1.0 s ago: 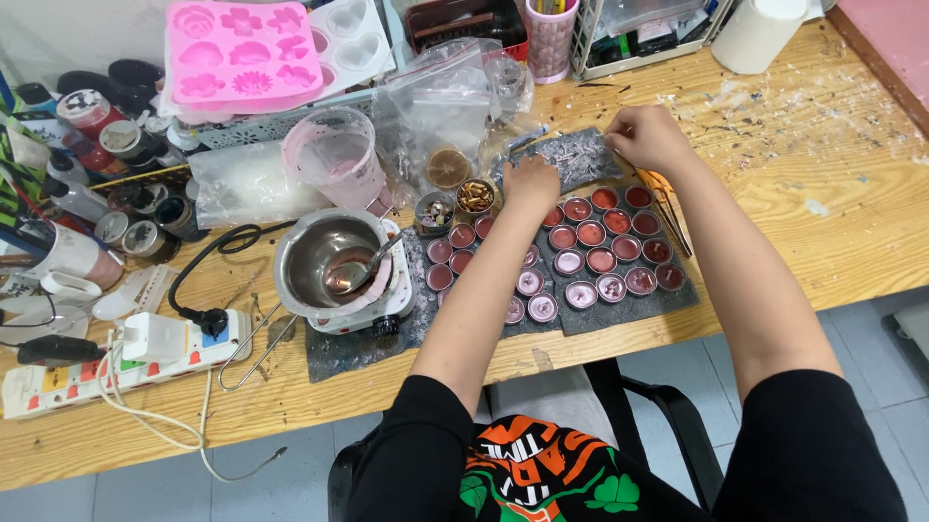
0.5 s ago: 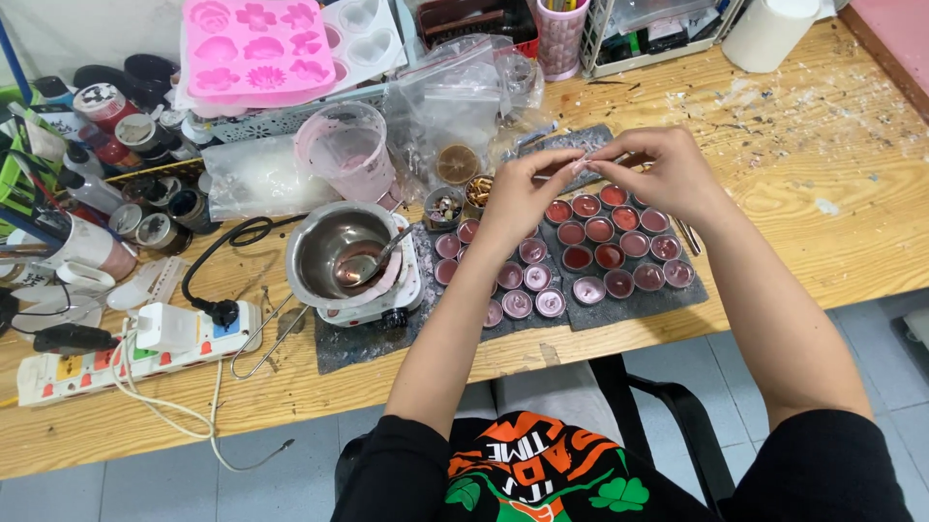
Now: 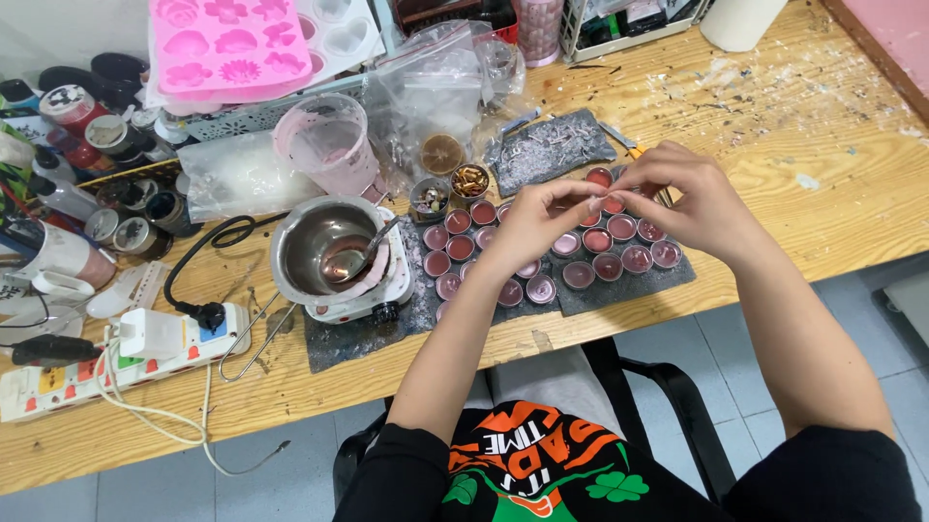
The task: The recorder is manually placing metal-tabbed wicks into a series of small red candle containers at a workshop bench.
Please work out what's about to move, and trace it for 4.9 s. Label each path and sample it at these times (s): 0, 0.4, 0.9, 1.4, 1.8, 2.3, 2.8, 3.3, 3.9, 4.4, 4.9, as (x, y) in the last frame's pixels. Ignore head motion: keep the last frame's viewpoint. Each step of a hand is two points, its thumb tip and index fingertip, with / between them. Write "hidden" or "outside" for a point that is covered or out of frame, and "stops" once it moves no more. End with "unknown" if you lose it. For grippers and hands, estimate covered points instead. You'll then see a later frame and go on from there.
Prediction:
small metal-tabbed wick: (607, 196) (641, 189) hidden hidden hidden hidden hidden hidden hidden hidden hidden
small metal-tabbed wick: hidden hidden hidden hidden hidden (590, 128) (554, 163) (495, 173) (496, 193) stops
left hand: (597, 206)/(605, 192) (600, 214)/(602, 191) (621, 210)/(631, 190) (606, 194)/(612, 177) (527, 158)/(531, 162) (533, 168)/(535, 167) (556, 182)/(554, 159) (485, 181)/(479, 171) (481, 193)/(479, 179) stops
right hand: (617, 201)/(612, 189) (648, 194)/(651, 183) (651, 198)/(649, 189) (650, 198)/(652, 186) (598, 147)/(597, 137) (592, 135)/(595, 132) (562, 149)/(559, 160) (506, 173)/(510, 173) (511, 209)/(507, 193) (514, 202)/(511, 184) (513, 200)/(510, 185)

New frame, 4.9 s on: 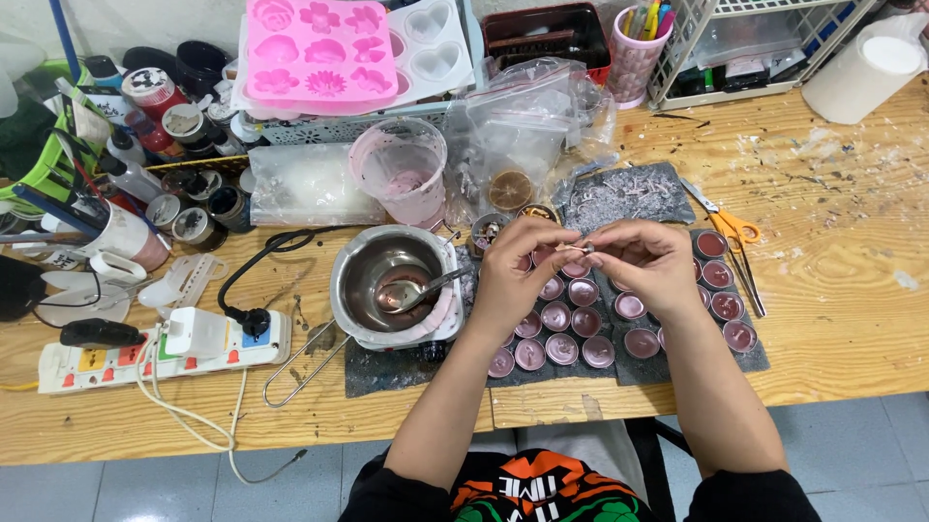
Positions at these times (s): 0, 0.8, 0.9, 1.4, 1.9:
small metal-tabbed wick: (582, 248) (571, 242) (572, 242) (580, 245) (626, 271)
left hand: (572, 253)/(577, 239) (570, 254)/(566, 237) (571, 255)/(565, 239) (572, 254)/(570, 243) (607, 287)/(605, 248)
right hand: (594, 258)/(595, 243) (581, 250)/(582, 235) (581, 251)/(582, 235) (590, 254)/(591, 239) (643, 275)/(643, 260)

